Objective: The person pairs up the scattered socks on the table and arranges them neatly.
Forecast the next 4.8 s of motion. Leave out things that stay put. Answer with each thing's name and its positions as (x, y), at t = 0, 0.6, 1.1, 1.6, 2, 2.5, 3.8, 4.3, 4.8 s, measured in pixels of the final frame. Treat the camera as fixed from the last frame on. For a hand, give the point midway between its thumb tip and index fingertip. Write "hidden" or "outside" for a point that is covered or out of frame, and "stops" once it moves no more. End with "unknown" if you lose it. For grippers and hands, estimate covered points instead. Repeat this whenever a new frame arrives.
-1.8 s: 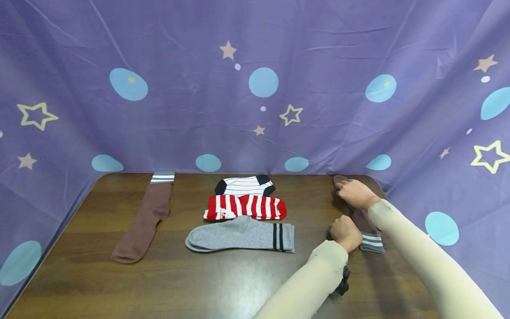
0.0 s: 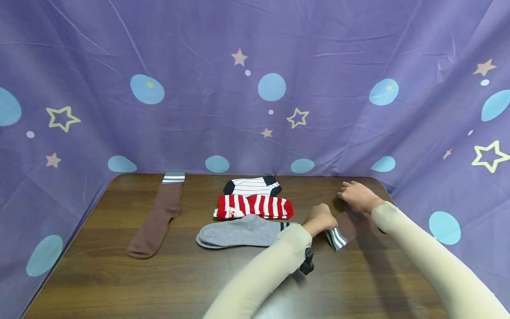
brown sock with striped gray cuff: (354, 222) (354, 224) (351, 223) (348, 219) (334, 192) (307, 181) (259, 206) (257, 221) (258, 228)
right hand: (340, 199) (343, 201) (346, 202) (350, 200) (352, 181) (332, 170) (281, 198) (280, 208) (281, 212)

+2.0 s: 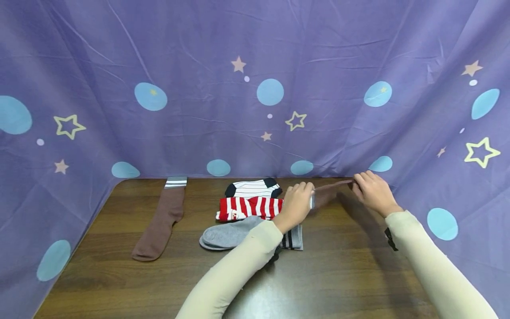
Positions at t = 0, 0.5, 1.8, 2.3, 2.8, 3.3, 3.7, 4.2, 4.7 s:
brown sock with striped gray cuff: (333, 191) (306, 181) (260, 206) (259, 220) (260, 228) (260, 233) (259, 233) (255, 238) (255, 252)
left hand: (307, 191) (270, 173) (216, 188) (213, 203) (211, 219) (210, 228) (210, 228) (207, 230) (207, 240)
right hand: (350, 181) (330, 170) (282, 198) (281, 208) (282, 212) (285, 221) (285, 222) (284, 227) (285, 236)

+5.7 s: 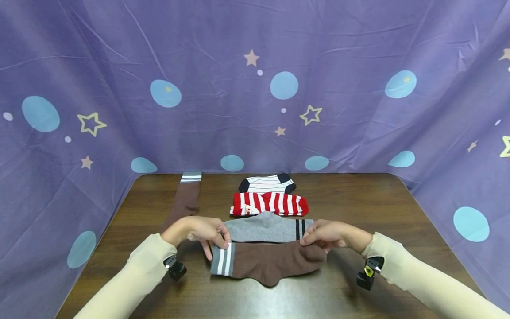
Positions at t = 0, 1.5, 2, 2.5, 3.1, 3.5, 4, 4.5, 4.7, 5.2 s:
left hand: (221, 248) (212, 253) (212, 251) (211, 251) (213, 251) (213, 251) (212, 251) (210, 249) (207, 245) (169, 220)

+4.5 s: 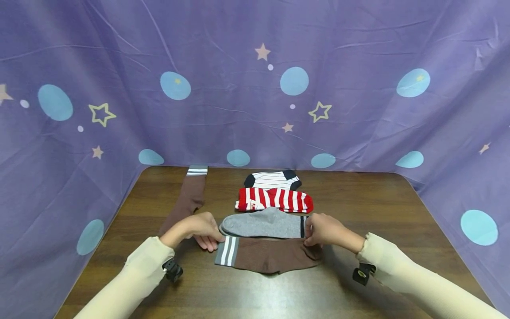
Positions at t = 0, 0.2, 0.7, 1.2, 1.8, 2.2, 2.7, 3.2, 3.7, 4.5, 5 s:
brown sock with striped gray cuff: (187, 205) (187, 205) (187, 205) (187, 205) (188, 204) (189, 205) (198, 201) (215, 190) (218, 195) (225, 187) (229, 178)
left hand: (215, 242) (213, 238) (175, 213) (160, 228) (165, 228) (172, 215) (191, 192) (208, 184) (204, 192) (201, 192) (199, 179)
right hand: (302, 242) (299, 242) (301, 243) (298, 238) (266, 206) (229, 204) (206, 196) (213, 194) (214, 185) (223, 171) (250, 159)

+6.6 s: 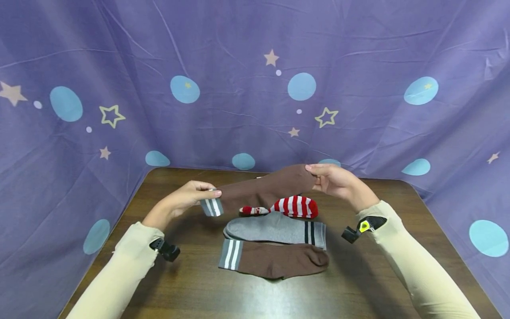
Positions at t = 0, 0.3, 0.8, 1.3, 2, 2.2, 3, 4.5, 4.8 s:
brown sock with striped gray cuff: (261, 192) (263, 192) (263, 196) (264, 197) (264, 201) (266, 202) (270, 202) (274, 243) (273, 247)
left hand: (213, 196) (211, 193) (211, 200) (210, 200) (209, 193) (212, 194) (214, 193) (216, 229) (218, 231)
right hand: (300, 169) (302, 170) (301, 170) (303, 171) (307, 181) (309, 184) (315, 189) (317, 222) (319, 226)

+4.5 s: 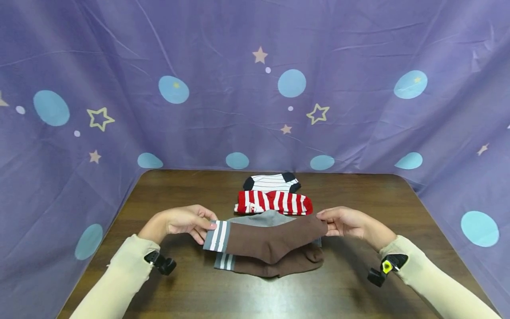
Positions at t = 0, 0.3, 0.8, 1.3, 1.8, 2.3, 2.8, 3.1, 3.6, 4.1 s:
brown sock with striped gray cuff: (268, 242) (268, 245) (267, 252) (267, 254) stops
left hand: (210, 230) (211, 232) (211, 237) (211, 239) (211, 243) (212, 244) (214, 244) (214, 242) (215, 247) (214, 247)
right hand: (311, 219) (312, 223) (312, 229) (311, 234) (311, 239) (308, 239) (310, 238) (313, 240) (307, 245) (310, 245)

